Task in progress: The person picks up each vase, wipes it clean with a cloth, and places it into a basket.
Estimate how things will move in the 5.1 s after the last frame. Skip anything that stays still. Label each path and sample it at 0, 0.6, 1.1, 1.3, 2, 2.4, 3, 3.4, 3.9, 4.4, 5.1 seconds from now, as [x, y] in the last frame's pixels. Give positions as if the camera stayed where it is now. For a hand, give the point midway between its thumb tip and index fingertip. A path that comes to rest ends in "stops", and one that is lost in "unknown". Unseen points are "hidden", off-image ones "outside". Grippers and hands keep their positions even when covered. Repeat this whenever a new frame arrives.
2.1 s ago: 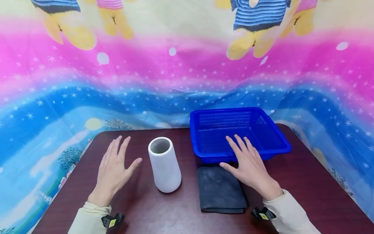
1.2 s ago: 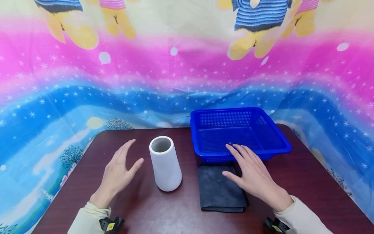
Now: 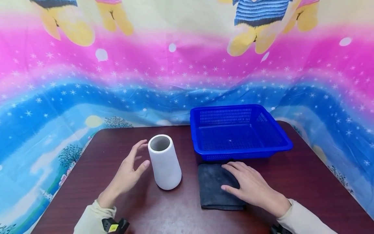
dark gray cloth: [221, 187] [221, 187] [221, 187] [221, 187] [221, 186] [220, 184] [219, 184] [218, 182] [217, 182] [214, 177] [208, 168]
left hand: [149, 151] [157, 154] [159, 153] [160, 152] [162, 155] stops
right hand: [224, 177] [222, 183] [222, 187] [222, 187] [223, 186] [225, 184] [226, 186] [226, 185] [226, 185] [225, 181] [218, 173]

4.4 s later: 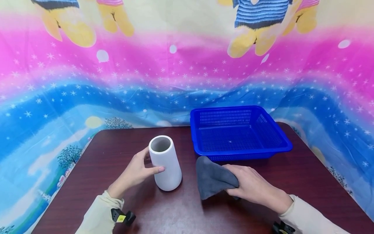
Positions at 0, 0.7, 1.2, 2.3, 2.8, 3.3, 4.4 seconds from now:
dark gray cloth: [215, 178] [209, 169] [205, 164] [198, 158] [192, 154] [188, 155] [185, 158]
right hand: [225, 181] [218, 173] [214, 168] [206, 163] [200, 161] [196, 161] [195, 167]

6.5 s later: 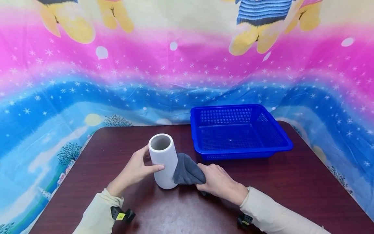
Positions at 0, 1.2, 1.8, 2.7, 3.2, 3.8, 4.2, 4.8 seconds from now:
dark gray cloth: [188, 171] [191, 177] [192, 178] [194, 177] [194, 175] [193, 170] [194, 163] [191, 152]
right hand: [200, 181] [205, 185] [206, 185] [208, 185] [208, 183] [206, 178] [207, 171] [203, 160]

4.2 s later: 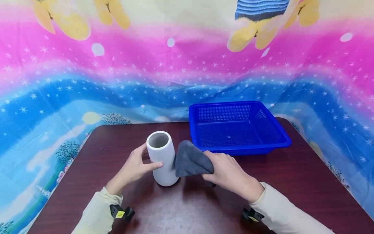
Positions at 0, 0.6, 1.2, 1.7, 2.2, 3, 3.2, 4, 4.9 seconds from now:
dark gray cloth: [192, 161] [190, 150] [186, 148] [184, 150] [184, 151] [185, 156] [185, 158] [186, 161] [186, 166]
right hand: [205, 168] [201, 158] [196, 155] [195, 158] [196, 160] [197, 165] [197, 167] [197, 171] [199, 176]

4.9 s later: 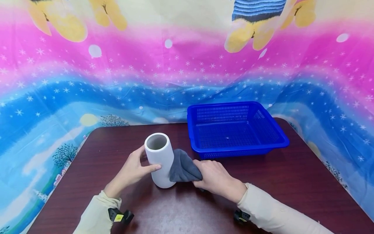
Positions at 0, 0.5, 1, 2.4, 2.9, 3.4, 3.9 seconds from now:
dark gray cloth: [185, 168] [185, 170] [185, 172] [187, 176] [189, 177] stops
right hand: [197, 177] [198, 179] [199, 181] [201, 184] [203, 183] stops

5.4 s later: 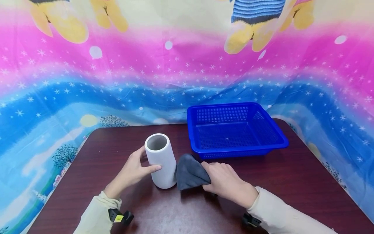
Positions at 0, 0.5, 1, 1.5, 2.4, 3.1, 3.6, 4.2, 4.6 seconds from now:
dark gray cloth: [192, 174] [192, 165] [193, 157] [189, 152] [184, 150] [182, 152] [183, 154] [183, 158] [182, 160]
right hand: [207, 180] [206, 173] [205, 165] [201, 159] [196, 158] [194, 161] [195, 164] [195, 167] [194, 169]

